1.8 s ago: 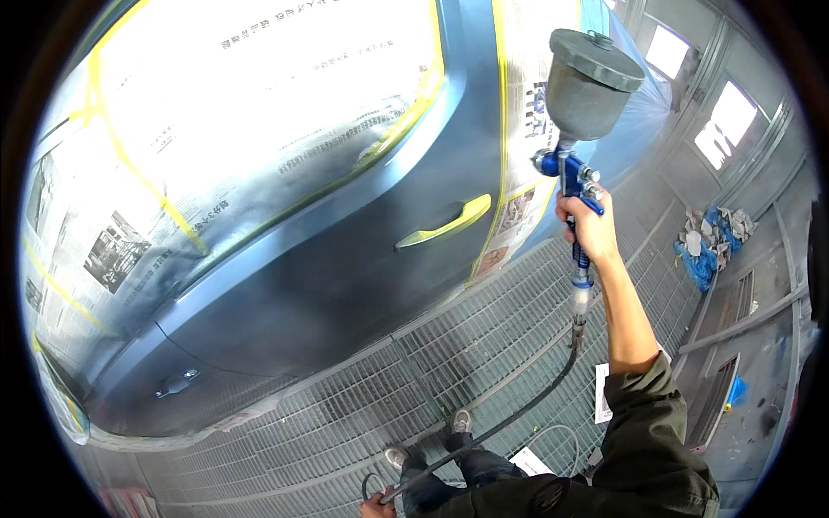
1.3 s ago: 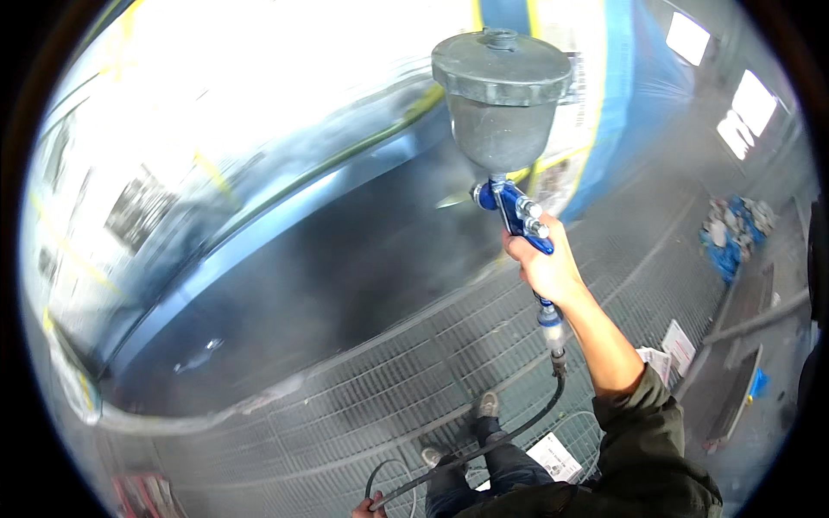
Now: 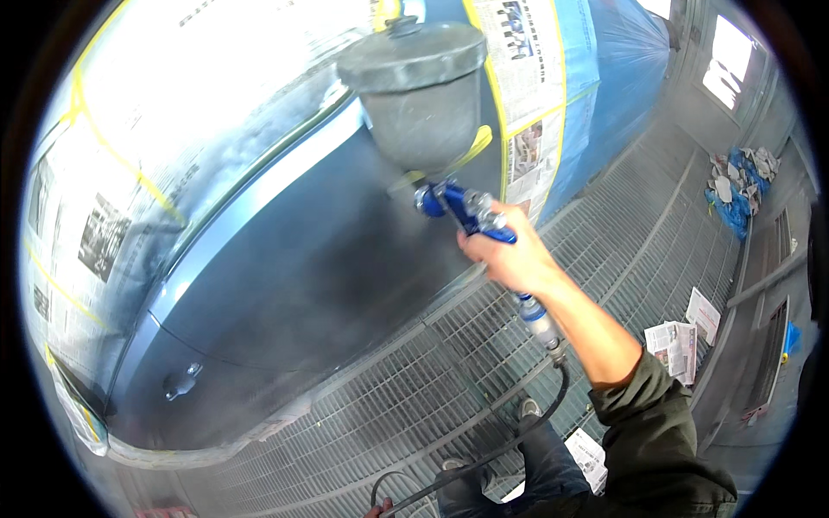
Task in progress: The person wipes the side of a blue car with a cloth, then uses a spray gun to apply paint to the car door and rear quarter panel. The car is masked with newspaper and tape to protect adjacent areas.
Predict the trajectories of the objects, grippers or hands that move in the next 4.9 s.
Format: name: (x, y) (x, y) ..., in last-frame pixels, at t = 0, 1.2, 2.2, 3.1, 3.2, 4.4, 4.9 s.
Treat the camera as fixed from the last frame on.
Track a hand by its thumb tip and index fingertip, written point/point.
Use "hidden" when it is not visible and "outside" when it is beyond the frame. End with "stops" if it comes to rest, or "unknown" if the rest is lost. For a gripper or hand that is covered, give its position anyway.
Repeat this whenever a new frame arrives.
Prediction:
blue spray gun with grey cup: (438, 175) (447, 243) (428, 271) (495, 233) (466, 255) (455, 275) (554, 222)
grey air hose: (490, 456) (441, 430) (449, 432) (458, 406) (448, 412) (455, 402) (471, 373)
left hand: (387, 514)/(382, 507) (376, 499)/(376, 504) (374, 486)/(371, 479) (395, 456)/(393, 463) (381, 460)/(381, 470) (389, 444)/(390, 459) (423, 427)/(418, 442)
right hand: (470, 242)/(455, 213) (450, 299)/(439, 255) (434, 323)/(424, 308) (497, 273)/(499, 269) (471, 295)/(471, 288) (461, 309)/(462, 302) (544, 249)/(543, 243)

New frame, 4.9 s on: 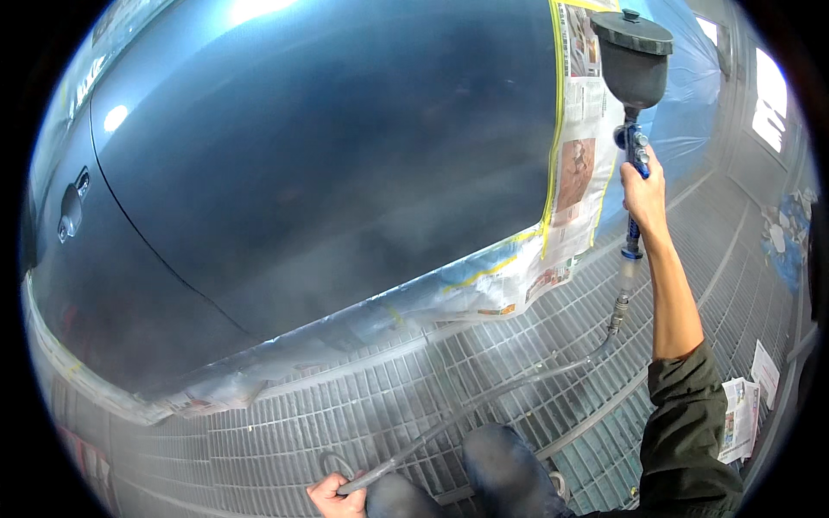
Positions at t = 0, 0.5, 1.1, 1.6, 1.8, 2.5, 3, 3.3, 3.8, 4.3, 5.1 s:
blue spray gun with grey cup: (632, 114) (378, 174) (200, 311) (478, 191) (567, 159) (414, 232) (231, 341) (339, 292) (565, 211) (519, 239) (312, 346)
grey air hose: (477, 403) (399, 461) (343, 488) (423, 455) (463, 431) (404, 470) (351, 499) (383, 486) (484, 437) (449, 453) (361, 503)
left hand: (360, 476)/(342, 497) (278, 511)/outside outside (327, 503)/outside (366, 494)/(351, 510) (304, 517)/outside outside outside (392, 495)/(374, 511) (370, 500)/outside outside
right hand: (623, 166)/(619, 160) (404, 253)/(403, 200) (251, 358)/(231, 317) (474, 263)/(472, 261) (563, 227)/(557, 225) (425, 297)/(423, 257) (276, 379)/(260, 349) (363, 347)/(350, 314) (556, 267)/(557, 267) (514, 294)/(514, 293) (329, 387)/(318, 360)

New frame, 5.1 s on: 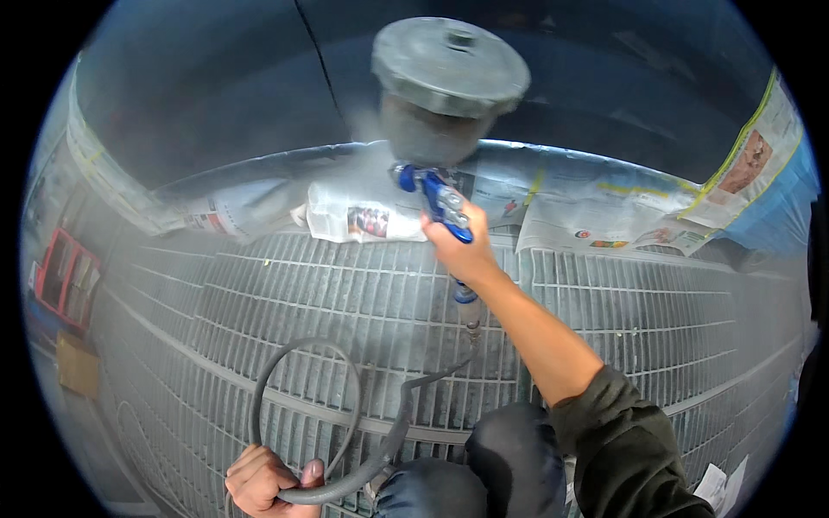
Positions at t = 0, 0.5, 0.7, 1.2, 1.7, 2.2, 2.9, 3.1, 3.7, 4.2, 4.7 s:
blue spray gun with grey cup: (434, 155) (642, 196) (684, 215) (738, 233) (724, 303) (672, 356) (715, 284) (739, 246) hidden hidden hidden
grey air hose: (402, 421) (550, 413) (599, 397) (652, 372) (586, 422) (527, 426) (394, 417) (347, 440) hidden hidden hidden
left hand: (319, 462)/(283, 491) (472, 452)/(426, 480) (523, 442)/(496, 467) (590, 422)/(571, 436) (486, 385)/(469, 411) (530, 396)/(505, 418) (549, 419)/(514, 441) (559, 424)/(502, 456) unknown
right hand: (428, 222)/(428, 181) (601, 244)/(600, 229) (649, 255)/(649, 248) (711, 260)/(708, 255) (699, 329)/(701, 302) (643, 379)/(645, 360) (660, 344)/(659, 339) (695, 314)/(694, 307) unknown

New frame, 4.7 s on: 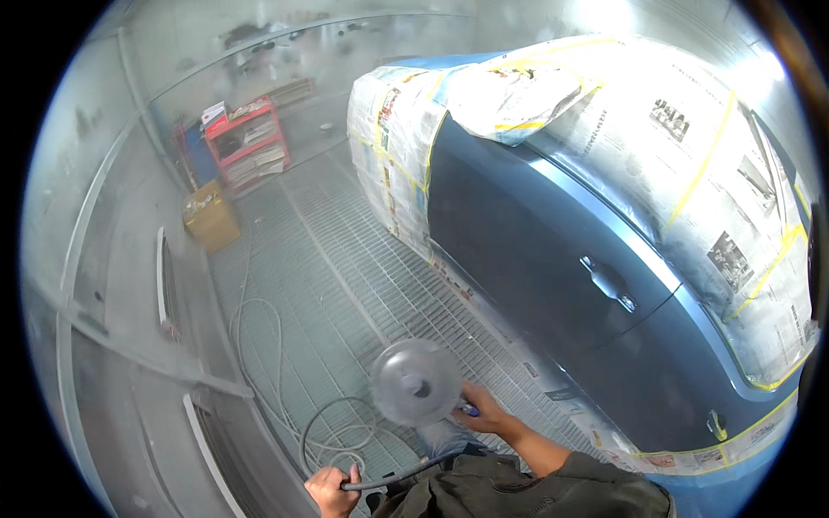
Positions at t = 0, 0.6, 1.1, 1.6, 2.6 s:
blue spray gun with grey cup: (422, 388) (299, 218) (386, 176) (292, 248) (237, 186)
grey air hose: (399, 477) (301, 308) (320, 241) (309, 203) (302, 185)
left hand: (354, 468)/(340, 485) (269, 297)/(263, 305) (300, 205)/(300, 204) (322, 168)/(317, 164) (309, 158)/(309, 163)
right hand: (447, 408)/(441, 382) (334, 244)/(331, 211) (370, 201)/(396, 188) (289, 227)/(300, 234) (249, 175)/(250, 179)

